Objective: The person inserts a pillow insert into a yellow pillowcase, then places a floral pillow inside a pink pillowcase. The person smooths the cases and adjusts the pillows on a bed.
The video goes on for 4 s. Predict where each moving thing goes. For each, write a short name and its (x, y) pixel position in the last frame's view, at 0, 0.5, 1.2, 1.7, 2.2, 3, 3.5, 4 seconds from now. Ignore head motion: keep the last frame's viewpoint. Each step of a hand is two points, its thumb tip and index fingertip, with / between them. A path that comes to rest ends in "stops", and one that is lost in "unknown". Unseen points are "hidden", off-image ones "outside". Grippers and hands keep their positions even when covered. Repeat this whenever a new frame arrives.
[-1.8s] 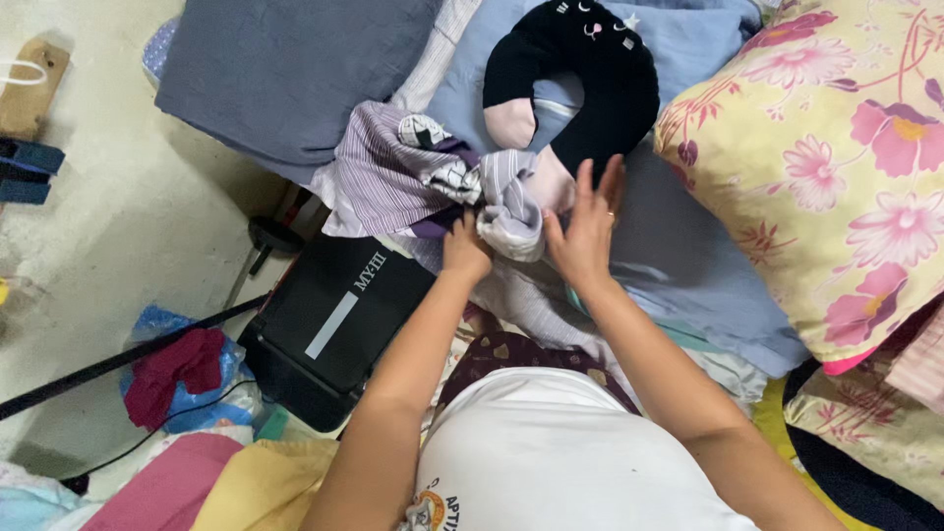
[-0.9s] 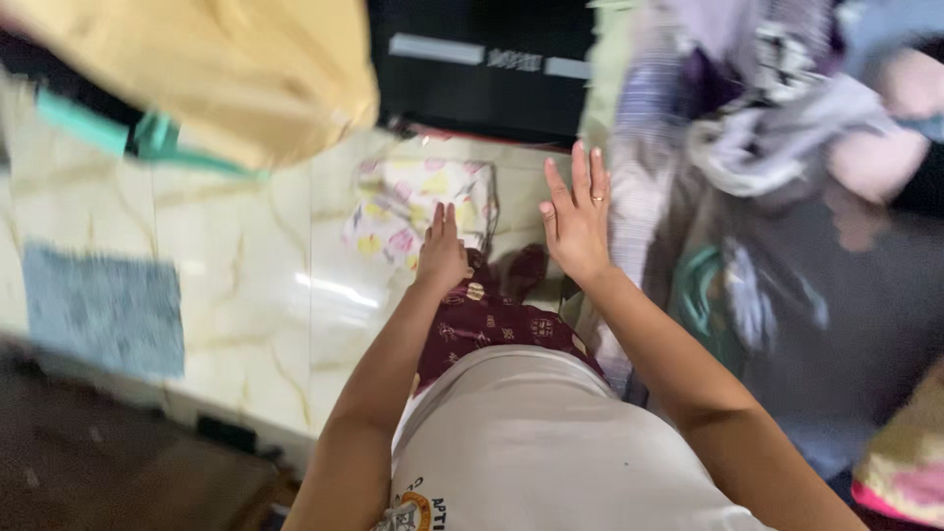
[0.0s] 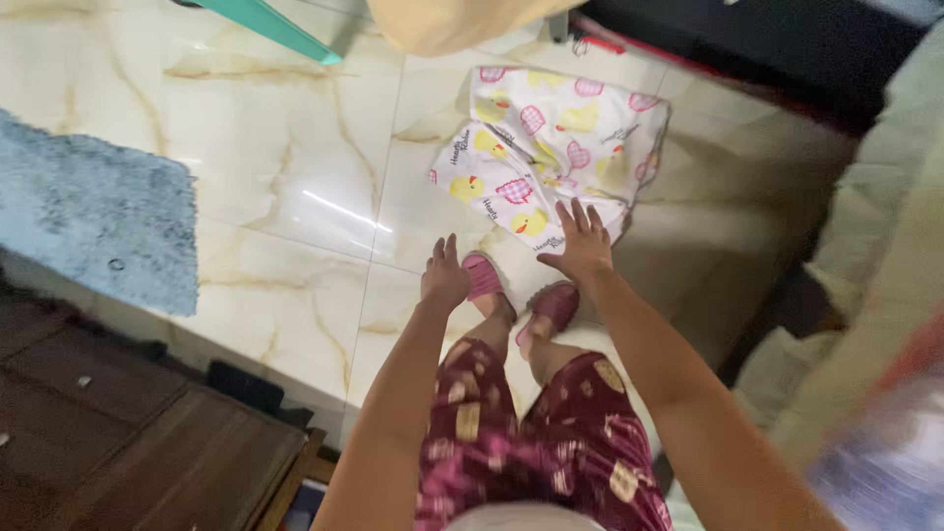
duck and heart print pillowcase: (553, 148) (543, 133) (621, 325) (702, 469) (781, 471) (718, 471) (572, 436) (735, 452)
left hand: (461, 269)/(449, 233) (486, 247)/(475, 209) (559, 348)/(569, 324) (548, 383)/(554, 360) (544, 382)/(530, 357) (475, 364)/(475, 343) (390, 380)/(389, 362) (491, 232)/(460, 199)
right hand: (542, 262)/(561, 204) (552, 219)/(572, 163) (640, 328)/(618, 307) (853, 374)/(874, 355) outside (876, 438)/(765, 401) (723, 355)/(716, 328) outside

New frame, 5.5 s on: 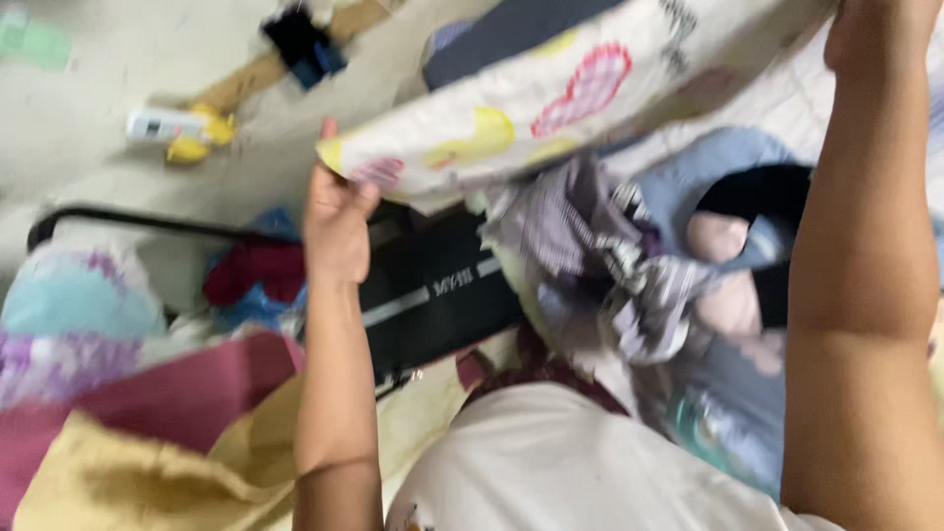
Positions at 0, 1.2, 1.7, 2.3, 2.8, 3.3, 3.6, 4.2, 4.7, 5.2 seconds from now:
duck and heart print pillowcase: (575, 100) (584, 94) (589, 109) (593, 106) (580, 100) (583, 105) (592, 109) (588, 117) (572, 115) (581, 121)
left hand: (364, 181)/(343, 136) (550, 104)/(535, 76) (540, 76)/(519, 52) (523, 73)/(500, 53) (565, 154)/(551, 119) (530, 129)/(496, 109) (542, 125)/(505, 114) (532, 142)/(503, 114) (497, 189)/(478, 144) (474, 184)/(470, 150)

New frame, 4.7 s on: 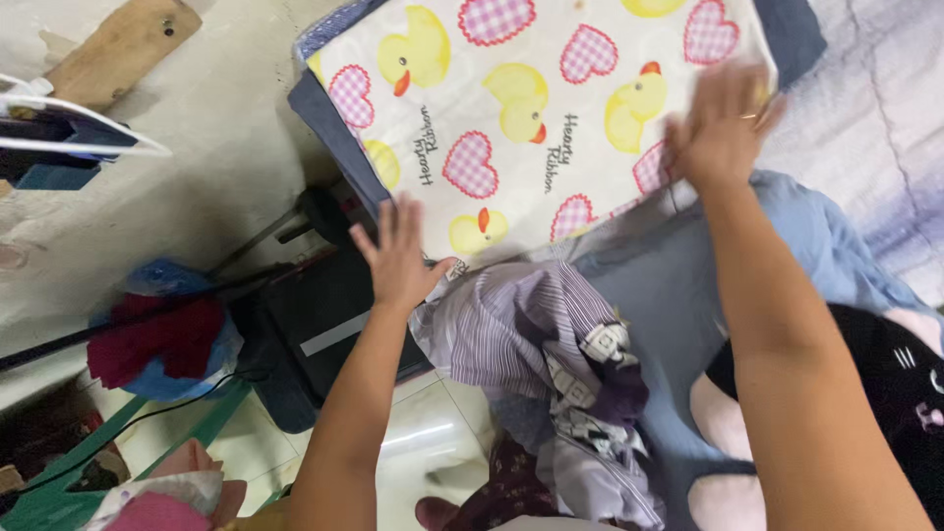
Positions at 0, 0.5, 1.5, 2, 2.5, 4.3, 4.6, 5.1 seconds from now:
duck and heart print pillowcase: (538, 103) (799, 95) stops
yellow pillowcase: hidden (245, 523) outside outside outside outside (772, 423) (821, 378)
left hand: (456, 261)/(416, 203) (422, 244)/(405, 200) outside outside outside unknown
right hand: (662, 130)/(700, 75) (621, 162)/(625, 117) outside outside outside outside outside outside

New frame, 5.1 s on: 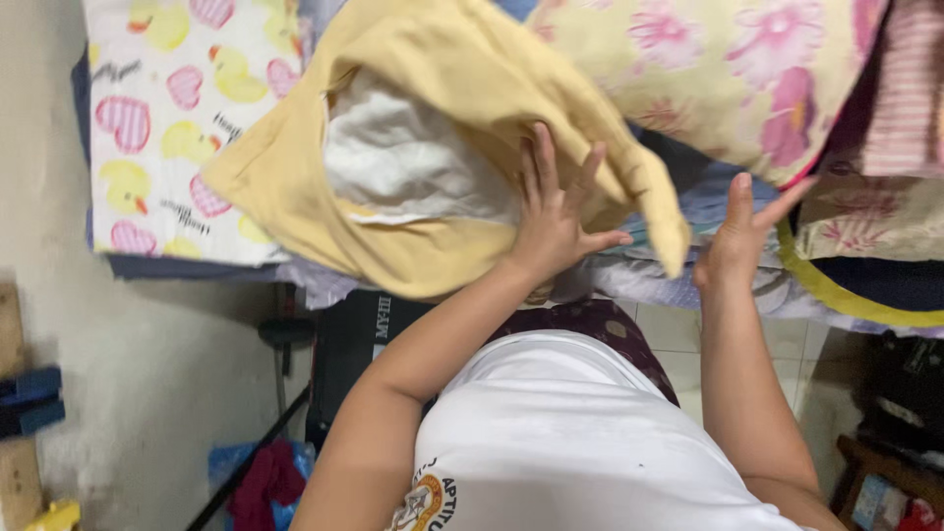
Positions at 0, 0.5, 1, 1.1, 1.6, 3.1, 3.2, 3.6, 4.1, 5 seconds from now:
yellow pillowcase: (443, 148) (460, 133) (461, 127) (455, 140) (463, 130) (467, 157) (448, 142) (437, 149) (430, 168) (437, 154)
white pillow insert: (649, 265) (649, 265) (649, 265) (649, 265) (683, 237) hidden (778, 221) (731, 198) (714, 192) outside
yellow and pink floral pillow: (708, 74) (759, 42) hidden hidden hidden hidden hidden hidden hidden hidden
blue star-print pillow: (693, 184) (728, 100) (764, 80) (768, 88) (809, 130) stops
left hand: (624, 242)/(597, 150) (580, 137)/(601, 76) (590, 173)/(548, 97) (586, 203)/(551, 122) (568, 242)/(559, 178) (523, 198)/(544, 185) (521, 178)/(527, 203) (540, 197)/(547, 188) (550, 208)/(543, 188) (614, 238)/(618, 222)
right hand: (737, 180)/(786, 175) (704, 77)/(713, 90) (700, 36)/(686, 19) (693, 65)/(700, 44) (688, 226)/(684, 246) unknown

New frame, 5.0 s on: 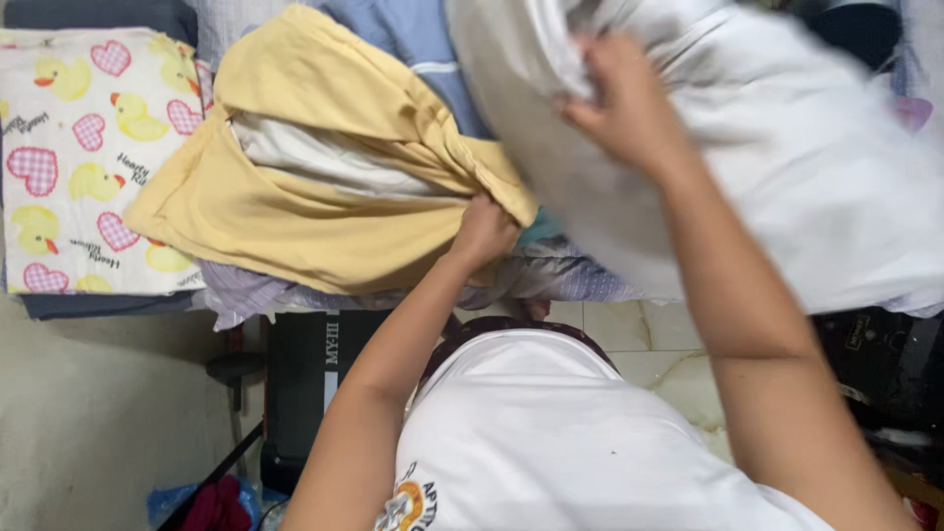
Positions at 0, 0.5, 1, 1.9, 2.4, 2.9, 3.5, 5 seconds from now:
yellow pillowcase: (332, 159) (327, 150) (334, 164) (249, 223) (238, 210) (223, 165) (215, 166) (241, 122)
white pillow insert: (693, 155) (641, 156) (628, 163) (373, 176) (334, 156) (432, 209) (354, 218) (364, 194)
left hand: (515, 223)/(518, 209) (402, 161)/(374, 161) (425, 170)/(417, 153) (344, 208)/(333, 198) (282, 208)/(280, 209) (253, 261)/(264, 247) (283, 310)/(288, 309) (254, 241)/(244, 231)
right hand: (557, 103)/(581, 36) (606, 79)/outside (552, 123)/(580, 72) (388, 107)/(372, 46) (369, 142)/(367, 93) (376, 234)/(365, 199) (259, 247)/(207, 155) (308, 290)/(250, 224)

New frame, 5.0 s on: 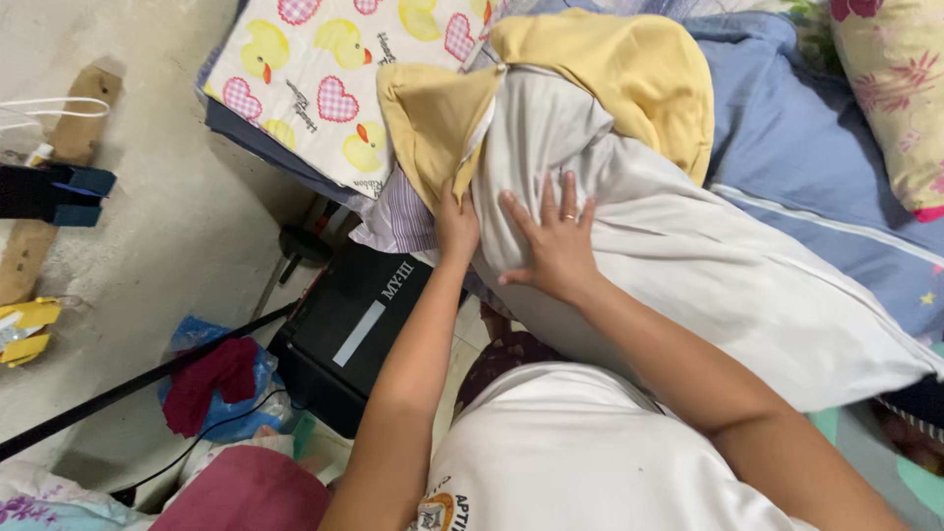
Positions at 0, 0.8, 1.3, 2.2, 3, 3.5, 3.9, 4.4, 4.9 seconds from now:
yellow pillowcase: (538, 81) (448, 113) (476, 90) (516, 88) (518, 90) (550, 87) (565, 78) (546, 53) (552, 45)
white pillow insert: (679, 258) (660, 235) (606, 249) (612, 256) (616, 246) (590, 254) (586, 245) (556, 211) (552, 175)
left hand: (465, 188)/(458, 171) (508, 257)/(485, 217) (533, 172)/(527, 143) (604, 105)/(620, 102) (541, 181)/(549, 159) (614, 203)/(617, 175) (646, 193)/(654, 176) (708, 174)/(710, 146) (560, 128)/(585, 110)
right hand: (507, 275)/(510, 190) (498, 158)/(521, 87) (573, 226)/(607, 152) (590, 187)/(645, 142) (676, 158)/(669, 137) (692, 247)/(703, 229) (674, 331)/(707, 294) (645, 137)/(654, 127) (659, 156)/(669, 170)

